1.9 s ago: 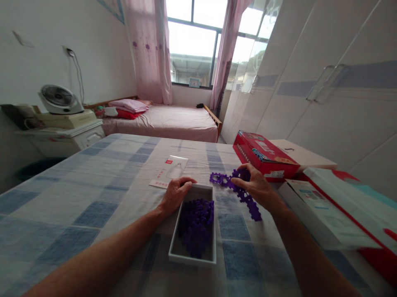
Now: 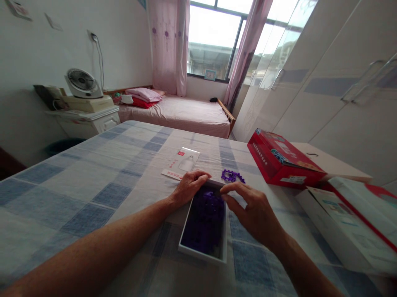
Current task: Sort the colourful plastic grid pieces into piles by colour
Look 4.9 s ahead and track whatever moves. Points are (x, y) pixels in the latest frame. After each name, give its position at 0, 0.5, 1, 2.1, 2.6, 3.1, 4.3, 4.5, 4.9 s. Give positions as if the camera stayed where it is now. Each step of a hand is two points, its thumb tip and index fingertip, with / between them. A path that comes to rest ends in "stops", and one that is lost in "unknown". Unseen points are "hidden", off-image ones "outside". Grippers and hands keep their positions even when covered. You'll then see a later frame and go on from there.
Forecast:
purple grid piece: (267, 219) (267, 219) (261, 216) (217, 199) hidden hidden hidden hidden hidden
purple grid piece with cut-outs: (233, 177) (233, 177) (233, 177) (233, 177) (233, 177) (231, 178) (209, 200) hidden hidden
left hand: (209, 176)/(213, 179) (208, 177)/(213, 179) (214, 187)/(221, 195) (205, 170)/(212, 180) (205, 169)/(212, 180) (205, 169)/(212, 180) (203, 169)/(209, 174) (196, 168)/(197, 160) (189, 173)/(180, 158)
right hand: (223, 201)/(220, 199) (252, 201)/(250, 190) (258, 219)/(252, 201) (225, 192)/(224, 193) (232, 177)/(236, 169) (230, 181)/(229, 176) (225, 188)/(219, 181) (235, 195)/(228, 188) (245, 200)/(238, 195)

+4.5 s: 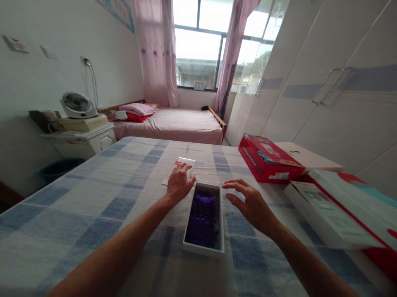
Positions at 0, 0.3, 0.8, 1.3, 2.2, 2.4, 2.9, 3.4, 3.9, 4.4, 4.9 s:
shallow white box base: (205, 220) (205, 220) (205, 220) (214, 230) (230, 247) (260, 220) (282, 220) (293, 217) stops
white lid with red label: (181, 170) (179, 172) (180, 157) (209, 211) (232, 215) (267, 210) (288, 212) (298, 211) stops
left hand: (193, 175)/(193, 167) (187, 180)/(177, 167) (175, 164)/(177, 166) (229, 249)/(225, 219) unknown
right hand: (227, 194)/(221, 189) (238, 199)/(232, 195) (240, 194)/(234, 191) (220, 198)/(226, 182) (242, 211)/(245, 191) (278, 207)/(276, 189) (300, 223)/(294, 205) (327, 240)/(317, 224) (222, 185)/(215, 178) (216, 187)/(209, 185) (218, 187)/(210, 185)

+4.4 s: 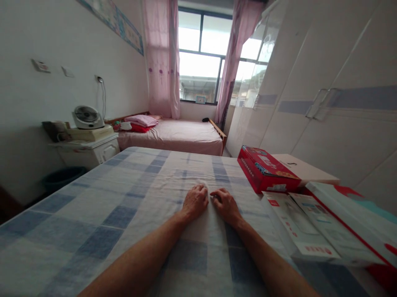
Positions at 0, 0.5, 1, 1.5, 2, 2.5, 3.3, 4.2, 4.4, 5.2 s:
right hand: (215, 197)/(209, 194) (217, 196)/(210, 194) (217, 196)/(210, 194) (217, 196)/(210, 195) (217, 197)/(210, 195) (218, 198)/(210, 196) (217, 198)/(211, 196) (217, 198)/(210, 196) (216, 198)/(210, 196) (286, 235)/(307, 222)

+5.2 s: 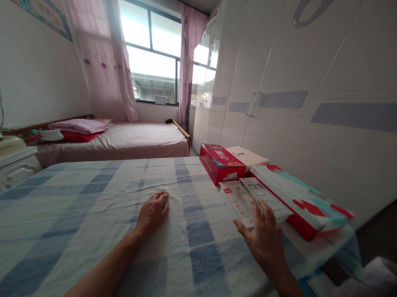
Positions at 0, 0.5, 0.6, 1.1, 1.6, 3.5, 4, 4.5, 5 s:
shallow white box base: (238, 209) (236, 212) (232, 216) (174, 210) (131, 201) outside (71, 213) (102, 230) (98, 176)
white lid with red label: (240, 202) (239, 205) (236, 210) (179, 199) (141, 189) (150, 202) (127, 197) (115, 213) (102, 169)
left hand: (165, 203)/(169, 196) (165, 203)/(169, 197) (165, 203)/(169, 197) (162, 192)/(167, 191) (131, 188)/(155, 181) outside (47, 208)/(80, 200) (110, 208)/(119, 205) (93, 158)/(93, 158)
right hand: (238, 218)/(251, 201) (240, 223)/(247, 205) (237, 228)/(241, 209) (182, 214)/(184, 196) (144, 202)/(150, 186) (160, 200)/(159, 206) (141, 220)/(133, 202) (114, 258)/(110, 223) (128, 247)/(118, 228)

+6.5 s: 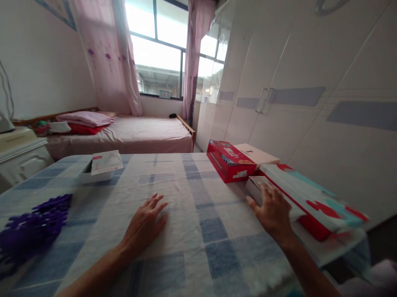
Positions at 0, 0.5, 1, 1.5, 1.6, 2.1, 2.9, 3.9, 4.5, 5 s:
deep white box base: (264, 198) (266, 201) (263, 202) (236, 206) (217, 203) (115, 212) outside outside outside (129, 211)
white lid with teal print: (273, 191) (272, 194) (270, 195) (241, 196) (223, 193) (133, 192) (173, 191) (164, 199) (163, 197) (144, 203)
pile of teal grid pieces: hidden hidden hidden hidden hidden (145, 201) outside (38, 239) (33, 237) (33, 237)
left hand: (165, 213)/(169, 205) (161, 216)/(167, 208) (161, 216)/(167, 207) (168, 215)/(173, 203) (174, 212)/(177, 199) (109, 198)/(136, 194) outside (11, 205)/(4, 190) outside (133, 198)/(149, 193)
right hand: (250, 195)/(259, 183) (273, 204)/(285, 198) (267, 206)/(280, 195) (242, 212)/(249, 194) (229, 210)/(234, 190) (148, 210)/(154, 197) (181, 197)/(178, 199) (174, 206)/(174, 208) (170, 204)/(165, 211) (169, 224)/(155, 200)

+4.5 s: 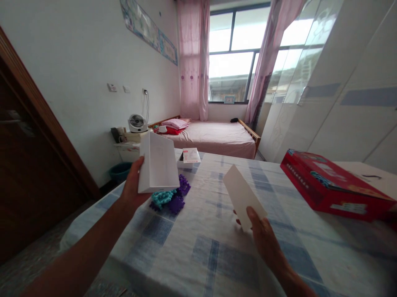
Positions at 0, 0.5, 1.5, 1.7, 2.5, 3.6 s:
deep white box base: (158, 163) (217, 197) (223, 178) (216, 165) (205, 159) (208, 159)
white lid with teal print: (244, 196) (229, 195) (232, 171) (220, 158) (202, 156) (208, 154)
left hand: (148, 159)/(159, 158) (217, 188)/(225, 189) (218, 192)/(226, 187) (213, 190)/(218, 188) (209, 187)/(218, 188) (214, 188)/(218, 190)
right hand: (247, 205)/(237, 211) (242, 224)/(232, 197) (228, 193)/(234, 172) (217, 172)/(224, 157) (205, 167)/(206, 157) (240, 191)/(239, 172)

